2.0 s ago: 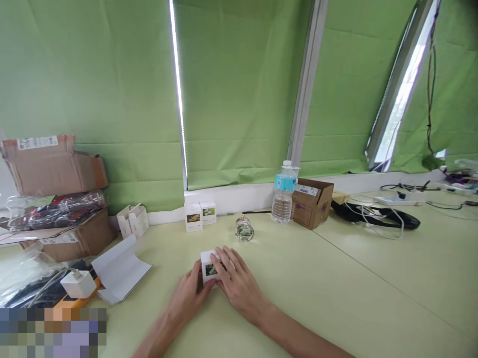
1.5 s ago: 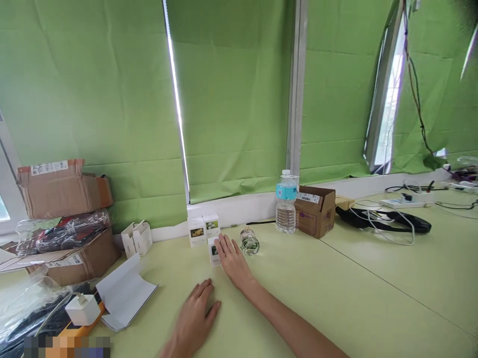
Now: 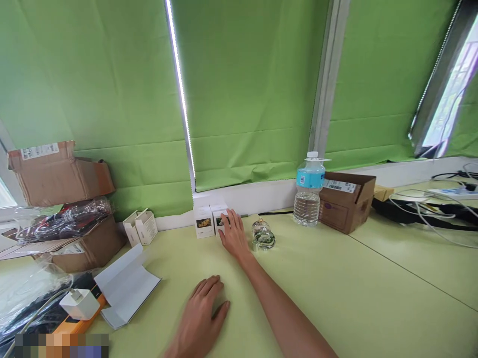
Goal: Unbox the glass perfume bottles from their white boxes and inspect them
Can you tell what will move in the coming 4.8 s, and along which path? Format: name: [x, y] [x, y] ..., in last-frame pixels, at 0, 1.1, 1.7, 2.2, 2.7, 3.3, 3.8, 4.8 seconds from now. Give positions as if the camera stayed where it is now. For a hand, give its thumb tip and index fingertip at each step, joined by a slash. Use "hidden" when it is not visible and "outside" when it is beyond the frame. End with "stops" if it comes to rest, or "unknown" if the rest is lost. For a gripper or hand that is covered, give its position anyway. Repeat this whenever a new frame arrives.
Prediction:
open white box with printed text: [146, 227] [146, 227] [146, 227] [146, 227] [147, 228] [163, 227] [209, 259] [223, 272]
left hand: [227, 304]/[227, 288] [225, 304]/[227, 289] [223, 303]/[223, 285] [162, 233]/[157, 226] [144, 233]/[139, 227] [159, 224]/[158, 221] [199, 255]/[196, 244] [219, 294]/[218, 277]
right hand: [222, 231]/[222, 217] [219, 238]/[224, 245] [219, 242]/[225, 248] [219, 242]/[225, 247] [220, 240]/[225, 246] [221, 239]/[225, 245] [222, 240]/[225, 245] [220, 245]/[224, 251]

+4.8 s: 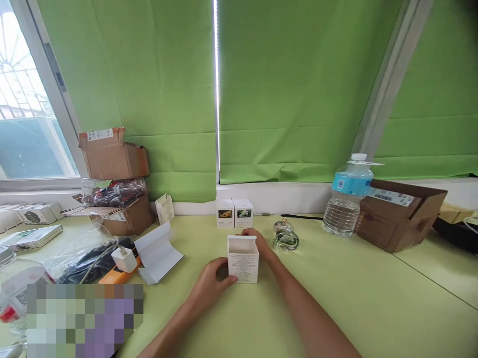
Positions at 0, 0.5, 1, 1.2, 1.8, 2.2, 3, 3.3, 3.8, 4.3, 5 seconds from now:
white folding cardboard insert: [158, 253] [158, 253] [158, 253] [158, 253] [165, 252] [169, 236] [229, 248] [239, 258] [229, 262] [234, 294] [236, 304]
left hand: [237, 278]/[237, 264] [234, 281]/[236, 266] [228, 263]/[226, 253] [203, 240]/[201, 235] [163, 244]/[160, 249] [164, 217]/[163, 218] [209, 237]/[197, 202] [216, 254]/[221, 227] [225, 262]/[229, 244] [229, 285]/[231, 274] [225, 303]/[222, 297]
right hand: [239, 237]/[242, 243] [252, 246]/[245, 257] [247, 274]/[243, 263] [247, 274]/[243, 265] [247, 275]/[242, 263] [248, 277]/[248, 249] [242, 295]/[238, 277] [245, 283]/[239, 275] [258, 270]/[242, 264] [247, 275]/[243, 253] [243, 285]/[234, 273]

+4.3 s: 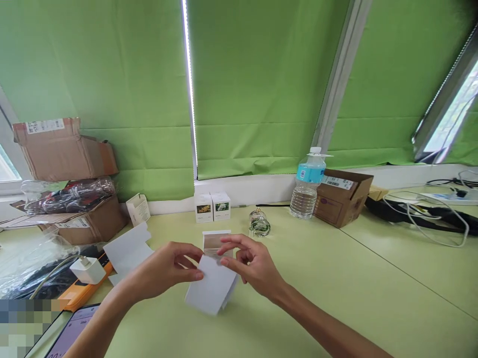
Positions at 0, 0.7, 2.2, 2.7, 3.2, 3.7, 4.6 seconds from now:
open white box with printed text: [216, 244] [216, 244] [216, 244] [219, 260] [218, 258] stops
white folding cardboard insert: [212, 284] [213, 294] [224, 223] [221, 226] [221, 229] [220, 228] [218, 238]
left hand: [205, 277]/[208, 266] [202, 295]/[200, 289] [212, 251]/[216, 238] [214, 253]/[213, 243] [212, 250]/[206, 249] [210, 244]/[207, 243] [212, 253]/[203, 229]
right hand: [222, 264]/[220, 244] [218, 274]/[211, 265] [240, 211]/[232, 210] [234, 215]/[231, 214] [231, 221]/[230, 216] [229, 218]/[224, 205] [232, 218]/[227, 219]

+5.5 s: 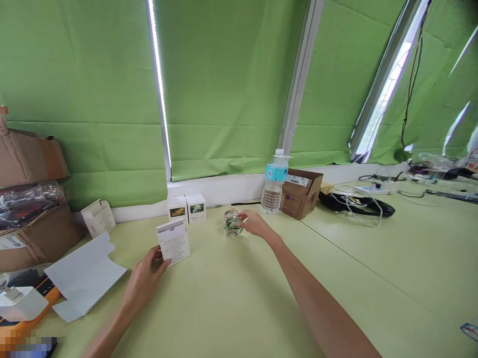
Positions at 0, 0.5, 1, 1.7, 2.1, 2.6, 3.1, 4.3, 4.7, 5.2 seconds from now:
round greenish glass perfume bottle: [233, 225] [230, 227] [225, 241] [211, 268] [204, 271] [203, 271] stops
small clear inner bottle cap: hidden hidden hidden [233, 271] [233, 271] [221, 258] [207, 243] hidden hidden [199, 261]
shiny metallic perfume cap: hidden hidden [223, 250] [221, 281] stops
left hand: [170, 258]/[167, 249] [170, 259]/[167, 250] [167, 256]/[155, 241] [196, 275]/[197, 263] [200, 278]/[200, 266] [199, 278]/[198, 268] stops
right hand: [238, 225]/[238, 218] [235, 227]/[233, 223] [232, 244]/[231, 235] [223, 276]/[218, 259] [215, 267]/[211, 259] [236, 278]/[236, 272] [212, 246]/[209, 248] [213, 260]/[208, 270] [212, 261]/[208, 267] [204, 261]/[208, 263]

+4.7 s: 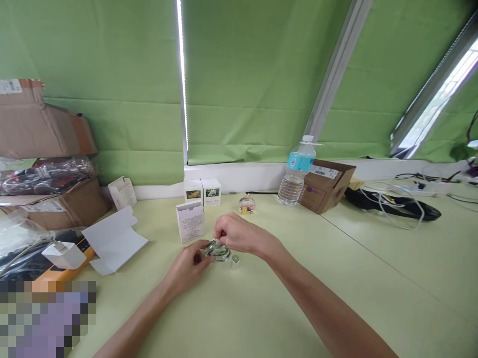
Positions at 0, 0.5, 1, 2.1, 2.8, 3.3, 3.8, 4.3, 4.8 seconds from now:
right hand: [228, 242]/[224, 247] [221, 241]/[225, 243] [219, 240]/[225, 241] [207, 238]/[220, 243] [218, 238]/[222, 244] [220, 240]/[225, 244] stops

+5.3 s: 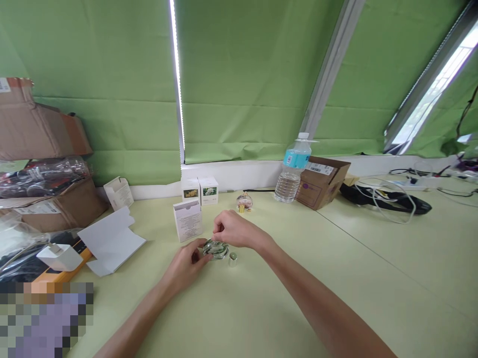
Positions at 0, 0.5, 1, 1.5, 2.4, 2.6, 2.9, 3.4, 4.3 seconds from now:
shiny metallic perfume cap: [232, 259] [232, 259] [232, 259] [232, 259] [215, 228] [216, 232] stops
left hand: [211, 255]/[211, 247] [211, 255]/[212, 247] [210, 255]/[211, 247] [211, 255]/[212, 248] [211, 255]/[210, 247] [210, 254]/[211, 247] [211, 254]/[212, 249] [211, 255]/[211, 248] [184, 224]/[185, 211]
right hand: [218, 239]/[221, 241] [220, 238]/[222, 241] [215, 241]/[216, 233] [233, 252]/[246, 253] [221, 229]/[218, 228] [220, 234]/[220, 239] [219, 239]/[224, 243] [217, 242]/[215, 234] [206, 238]/[219, 239]

